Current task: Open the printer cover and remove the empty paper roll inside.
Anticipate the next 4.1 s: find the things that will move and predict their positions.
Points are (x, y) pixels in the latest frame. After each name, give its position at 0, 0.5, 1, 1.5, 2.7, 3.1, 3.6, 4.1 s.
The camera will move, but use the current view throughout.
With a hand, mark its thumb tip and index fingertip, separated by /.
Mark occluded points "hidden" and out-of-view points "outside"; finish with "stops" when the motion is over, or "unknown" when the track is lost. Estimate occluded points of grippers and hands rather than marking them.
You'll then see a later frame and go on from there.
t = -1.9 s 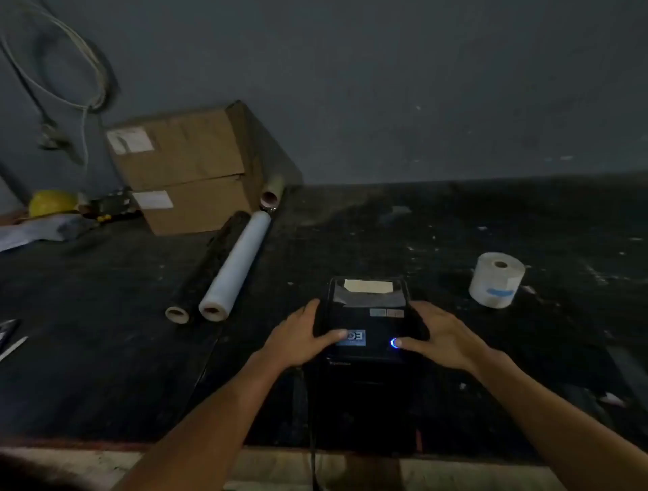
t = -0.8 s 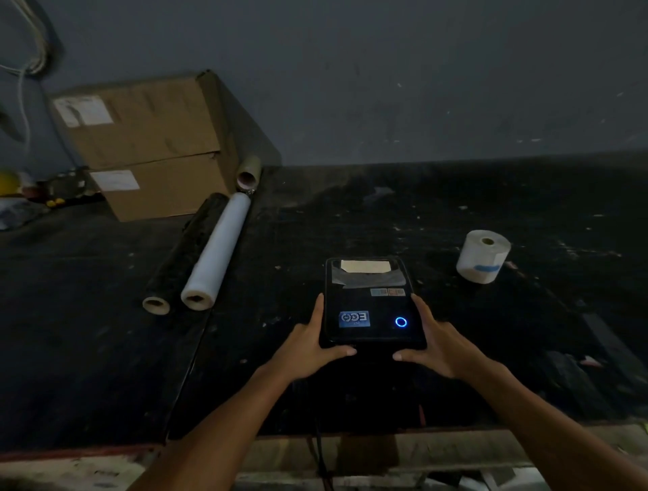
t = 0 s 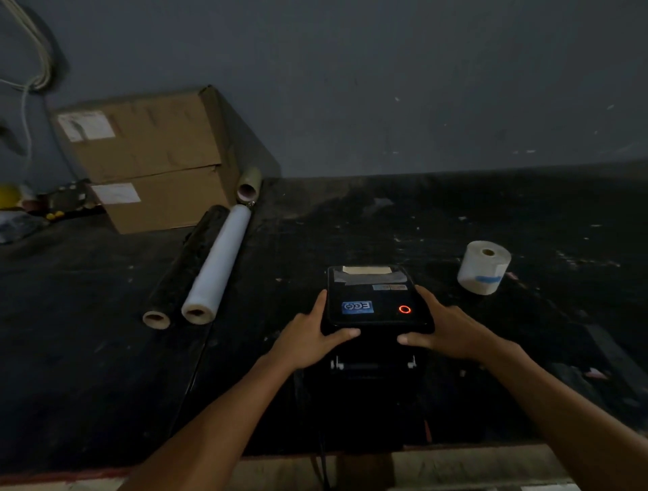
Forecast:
black printer cover: (375, 301) (364, 293) (367, 272) (354, 233) stops
empty brown cardboard core: hidden (363, 361) (363, 361) (363, 361) (373, 267) (372, 264) (400, 283) (484, 326)
black roll holder spindle: hidden hidden hidden hidden (399, 269) (402, 265) (436, 287) (517, 332)
black spindle end disc: hidden hidden hidden hidden (348, 270) (345, 265) (371, 280) (421, 305)
left hand: (361, 328)/(330, 285) (345, 285)/(319, 250) (342, 242)/(332, 230) (327, 214)/(315, 216) (355, 274)/(346, 252) (351, 266)/(343, 248) (377, 282)/(373, 265) (428, 308)/(417, 295)
right hand: (394, 342)/(414, 284) (388, 284)/(403, 250) (390, 238)/(400, 232) (410, 225)/(417, 219) (398, 277)/(401, 259) (407, 272)/(402, 255) (441, 289)/(444, 269) (528, 335)/(538, 323)

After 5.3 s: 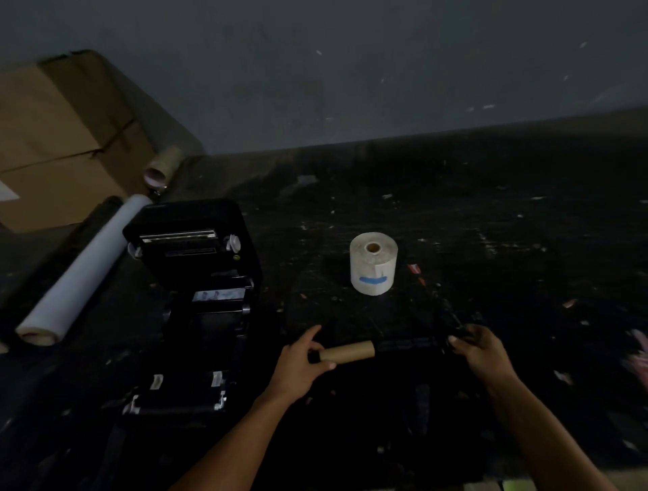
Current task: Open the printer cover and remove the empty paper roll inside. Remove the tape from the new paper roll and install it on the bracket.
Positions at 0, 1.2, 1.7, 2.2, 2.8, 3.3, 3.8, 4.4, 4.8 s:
empty brown cardboard core: (346, 353) (359, 358) stops
white paper roll: (373, 263) (415, 344) (404, 274) (395, 259) (400, 259) (393, 257) (403, 263) (413, 262) (398, 251)
blue tape strip: (373, 279) (415, 371) (400, 293) (393, 287) (402, 296) (430, 319) (430, 306) stops
left hand: (334, 364)/(319, 323) (421, 394)/(396, 339) (402, 297)/(380, 256) (392, 283)/(376, 247) (397, 285)/(378, 250) (386, 280)/(370, 244) (396, 289)/(380, 250) (420, 259)/(379, 240) (408, 251)/(374, 219)
right hand: (448, 342)/(461, 334) (393, 354)/(412, 301) (410, 263)/(423, 250) (398, 268)/(394, 250) (408, 278)/(403, 277) (430, 287)/(427, 283) (424, 257)/(438, 248) (417, 257)/(436, 247) (408, 252)/(423, 238)

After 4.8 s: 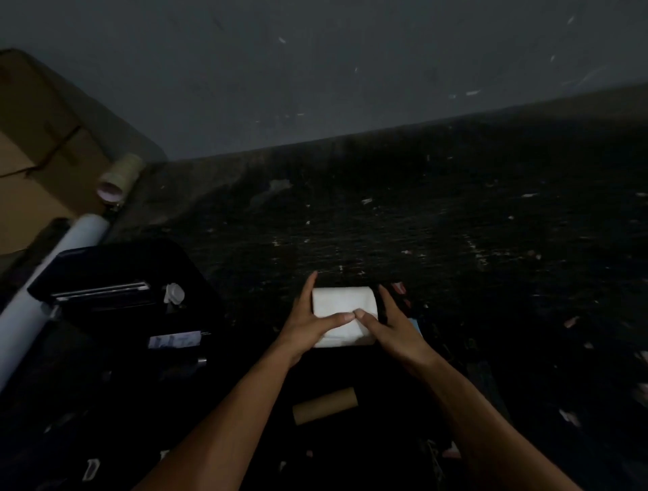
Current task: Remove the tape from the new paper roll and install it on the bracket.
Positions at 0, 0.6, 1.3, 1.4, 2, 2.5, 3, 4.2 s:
white paper roll: (344, 316) (331, 335) (313, 391) (315, 398) (344, 407) (349, 408) (373, 416) (359, 355)
black roll holder spindle: hidden (415, 346) (400, 417) (401, 413) (422, 399) (411, 397) (415, 415) hidden
left hand: (357, 312)/(317, 268) (338, 328)/(311, 299) (321, 400)/(281, 340) (322, 404)/(284, 345) (353, 413)/(331, 363) (355, 410)/(328, 362) (379, 417)/(360, 384) (301, 405)/(299, 370)
right hand: (358, 310)/(377, 284) (406, 350)/(417, 345) (428, 407)/(453, 379) (436, 403)/(463, 375) (453, 395)/(487, 371) (427, 398)/(450, 372) (408, 393)/(411, 387) (364, 343)/(379, 318)

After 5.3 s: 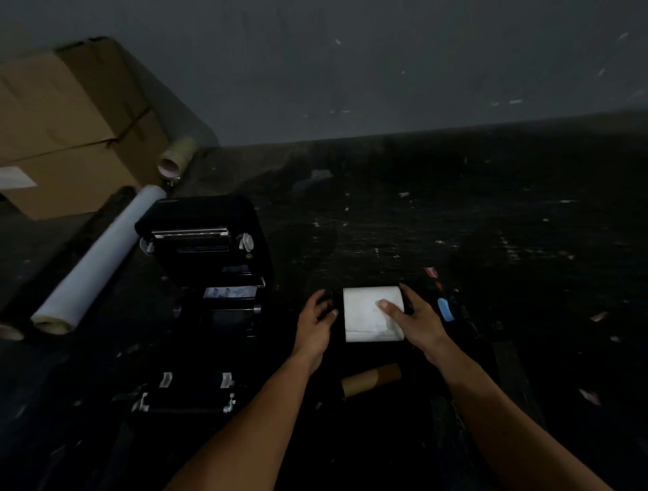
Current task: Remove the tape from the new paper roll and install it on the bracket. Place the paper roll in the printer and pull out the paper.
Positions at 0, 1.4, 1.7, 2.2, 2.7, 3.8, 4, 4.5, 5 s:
white paper roll: (373, 314) (376, 316) (376, 317) (388, 321) (385, 322) (348, 284) (333, 290) (226, 321) (218, 321)
black spindle end disc: (331, 309) (341, 312) (341, 309) (354, 309) (351, 309) (310, 273) (296, 277) (189, 308) (184, 306)
left hand: (336, 311)/(326, 290) (342, 296)/(347, 296) (346, 299)/(337, 285) (362, 303)/(351, 290) (359, 303)/(349, 291) (316, 268)/(306, 250) (303, 274)/(294, 253) (187, 307)/(184, 284) (178, 306)/(176, 282)
right hand: (379, 300)/(389, 285) (408, 297)/(399, 292) (405, 313)/(411, 287) (421, 322)/(421, 305) (412, 321)/(416, 309) (386, 287)/(389, 251) (372, 292)/(370, 265) (269, 322)/(263, 297) (259, 318)/(256, 286)

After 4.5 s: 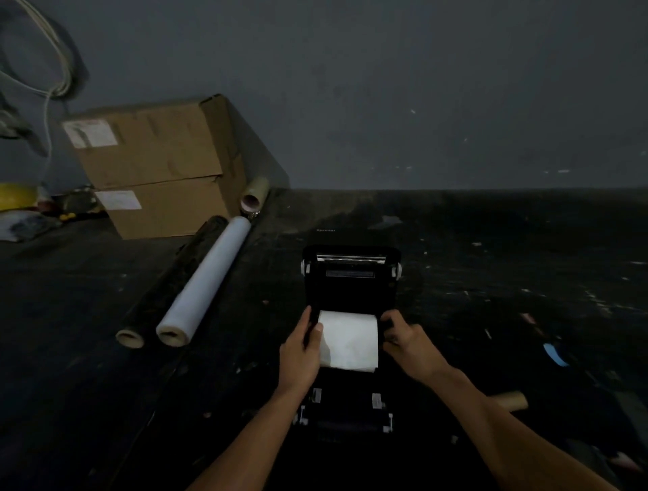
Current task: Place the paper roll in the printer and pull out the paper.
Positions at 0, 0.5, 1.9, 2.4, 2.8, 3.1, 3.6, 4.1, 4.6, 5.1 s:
white paper roll: (348, 340) (340, 340) (344, 334) (337, 343) (333, 338) (335, 339) (339, 342) (345, 339) (338, 340) (333, 331)
left hand: (320, 324)/(310, 304) (308, 323)/(301, 302) (320, 349)/(303, 318) (315, 363)/(302, 323) (312, 361)/(299, 315) (312, 366)/(310, 321) (315, 367)/(314, 320) (321, 364)/(321, 321) (316, 362)/(314, 320) (309, 356)/(296, 306)
right hand: (385, 345)/(380, 321) (376, 340)/(372, 310) (362, 361)/(377, 331) (353, 370)/(371, 333) (352, 366)/(365, 329) (353, 365)/(369, 324) (358, 368)/(373, 327) (362, 365)/(380, 325) (358, 352)/(375, 314) (336, 383)/(342, 343)

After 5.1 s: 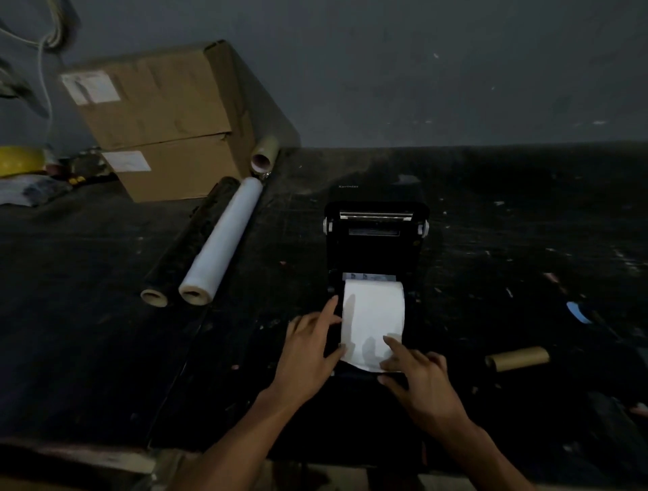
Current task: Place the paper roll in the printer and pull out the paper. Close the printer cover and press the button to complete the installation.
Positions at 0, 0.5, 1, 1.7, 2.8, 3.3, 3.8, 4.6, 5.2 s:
black printer cover: (376, 229) (376, 229) (376, 229) (376, 229) (376, 229) (376, 229) (329, 389) (411, 234) (393, 224)
white paper roll: (373, 316) (374, 317) (363, 324) (379, 317) (366, 322) (404, 293) stops
left hand: (347, 342)/(332, 289) (352, 357)/(367, 320) (343, 370)/(350, 331) (352, 376)/(357, 330) (347, 416)/(357, 362) (332, 385)/(330, 333) (298, 335)/(284, 312) (375, 239)/(356, 208) (383, 250)/(354, 211)
right hand: (378, 370)/(382, 327) (384, 371)/(383, 332) (377, 377)/(374, 342) (401, 388)/(399, 352) (390, 420)/(389, 373) (414, 384)/(417, 350) (369, 338)/(403, 315) (441, 235)/(455, 209) (429, 245)/(450, 225)

